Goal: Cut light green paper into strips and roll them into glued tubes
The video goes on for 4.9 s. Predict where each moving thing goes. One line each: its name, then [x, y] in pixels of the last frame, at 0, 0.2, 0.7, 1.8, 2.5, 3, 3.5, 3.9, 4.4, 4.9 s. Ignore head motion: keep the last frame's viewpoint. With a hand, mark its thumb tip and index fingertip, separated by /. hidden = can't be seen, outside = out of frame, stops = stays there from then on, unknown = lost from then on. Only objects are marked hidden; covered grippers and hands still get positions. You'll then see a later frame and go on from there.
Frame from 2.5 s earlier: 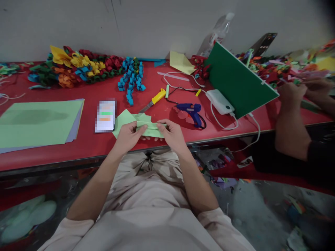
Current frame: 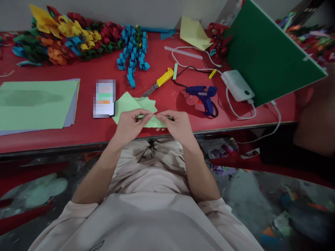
light green paper piece: [154, 121] [155, 121] [159, 118] [155, 118] [154, 119] [154, 120] [163, 118] [160, 112] [158, 113] [157, 113]
blue hot glue gun: [204, 95] [204, 95] [204, 95] [204, 95] [204, 95] [204, 95] [204, 95] [204, 95] [197, 111] [177, 115]
left hand: [153, 115]/[152, 115] [152, 114]/[152, 115] [156, 123]/[156, 122] [155, 115]/[152, 115] [152, 119]/[151, 118] [151, 118]/[151, 118] [155, 122]/[160, 116] [151, 112]/[154, 113] [150, 116]/[155, 116] [150, 116]/[153, 117]
right hand: [156, 114]/[155, 118] [158, 115]/[154, 117] [160, 117]/[156, 115] [157, 118]/[155, 114] [160, 121]/[154, 120] [161, 119]/[153, 119] [169, 116]/[164, 115] [208, 105]/[214, 103] [192, 118]/[189, 117] [177, 122]/[176, 120]

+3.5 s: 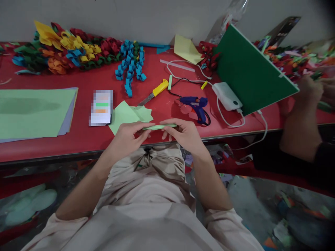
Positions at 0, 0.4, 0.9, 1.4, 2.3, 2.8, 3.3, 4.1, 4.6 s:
light green paper piece: [159, 127] [156, 120] [156, 121] [156, 121] [156, 121] [157, 121] [156, 126] [167, 121] [158, 126]
blue hot glue gun: [197, 105] [197, 105] [190, 121] [171, 124] [183, 118] [194, 108] stops
left hand: [151, 131]/[155, 125] [148, 121]/[150, 121] [147, 124]/[151, 124] [146, 125]/[149, 125] [146, 125]/[149, 126] [150, 133]/[150, 126] [147, 139]/[150, 128] [164, 134]/[166, 123] [142, 141]/[147, 132]
right hand: [164, 126]/[160, 124] [200, 115]/[206, 113] [185, 127]/[184, 125] [171, 131]/[171, 128] [182, 125]/[184, 128] [191, 114]/[192, 111] [156, 138]/[152, 126] [172, 130]/[169, 120] [170, 133]/[168, 126]

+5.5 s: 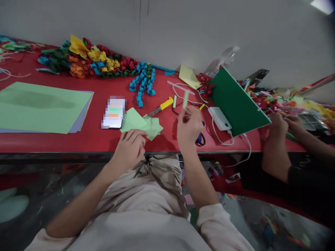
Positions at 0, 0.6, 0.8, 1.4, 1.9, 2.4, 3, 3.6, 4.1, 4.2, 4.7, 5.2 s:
light green paper piece: [185, 102] [174, 100] stops
light green paper piece: [153, 127] [156, 140] [158, 130] [157, 138] [156, 141] [156, 140] [159, 138] [158, 132] stops
left hand: [142, 144]/[146, 145] [145, 137]/[148, 136] [147, 125]/[143, 126] [155, 128]/[152, 128] [152, 132]/[148, 132] [153, 132]/[152, 131] [146, 143]/[158, 138] [155, 133]/[151, 122] [155, 133]/[149, 126] [154, 133]/[148, 126] [153, 134]/[150, 126] [157, 136]/[153, 126]
right hand: [183, 113]/[184, 111] [165, 135]/[163, 130] [164, 129]/[166, 133] [165, 132]/[164, 129] [166, 137]/[159, 133] [160, 135]/[158, 132] [165, 132]/[161, 131] [165, 135]/[162, 127] [161, 134]/[160, 128] [161, 134]/[160, 129] [161, 136]/[159, 128] [162, 133]/[159, 127]

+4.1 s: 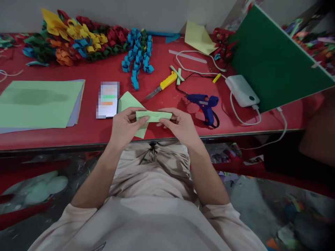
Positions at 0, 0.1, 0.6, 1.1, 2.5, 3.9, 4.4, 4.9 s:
light green paper piece: [154, 116] [153, 116] [153, 117] [155, 118] [154, 121] [154, 125] [153, 126] [154, 123]
left hand: [151, 118]/[145, 111] [150, 119]/[145, 111] [149, 119]/[147, 111] [154, 122]/[150, 110] [154, 121]/[150, 117] [152, 120]/[151, 120] [150, 122]/[153, 119] [152, 119]/[153, 117]
right hand: [158, 119]/[158, 112] [157, 119]/[157, 112] [158, 121]/[157, 111] [159, 117]/[157, 110] [156, 120]/[156, 118] [159, 122]/[155, 120] [164, 125]/[155, 121] [159, 119]/[156, 117]

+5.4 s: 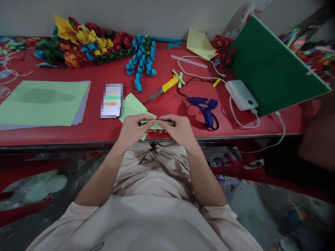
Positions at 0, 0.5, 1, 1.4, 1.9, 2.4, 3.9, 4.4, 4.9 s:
blue hot glue gun: [205, 105] [205, 105] [205, 105] [205, 105] [205, 105] [205, 105] [181, 124] [173, 125] [179, 121]
left hand: [157, 121]/[156, 120] [155, 127]/[155, 123] [154, 119]/[151, 114] [152, 117]/[153, 117] [155, 123]/[153, 117] [147, 129]/[153, 126] [147, 124]/[151, 123] stops
right hand: [158, 121]/[157, 120] [165, 118]/[160, 119] [159, 124]/[158, 116] [162, 120]/[157, 117] [159, 124]/[156, 117] [166, 127]/[158, 127] [178, 132]/[179, 134] [170, 133]/[175, 134] [175, 129]/[185, 138]

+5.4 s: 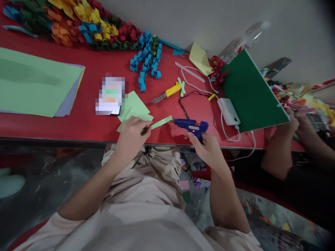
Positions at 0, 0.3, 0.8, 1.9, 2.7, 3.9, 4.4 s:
light green paper piece: [160, 123] [161, 123] [157, 126] [159, 130] [169, 129] [165, 143] [183, 86]
blue hot glue gun: [194, 127] [203, 122] [210, 123] stops
left hand: [148, 126]/[153, 126] [151, 132]/[155, 132] [148, 136]/[151, 135] [153, 141]/[155, 133] [160, 127]/[162, 127] [146, 135]/[148, 118] [110, 123]/[111, 109]
right hand: [189, 133]/[191, 142] [196, 125]/[198, 126] [163, 134]/[158, 123] [168, 135]/[162, 127] [177, 132]/[173, 125] [180, 147]/[175, 141] [179, 89]/[186, 82]

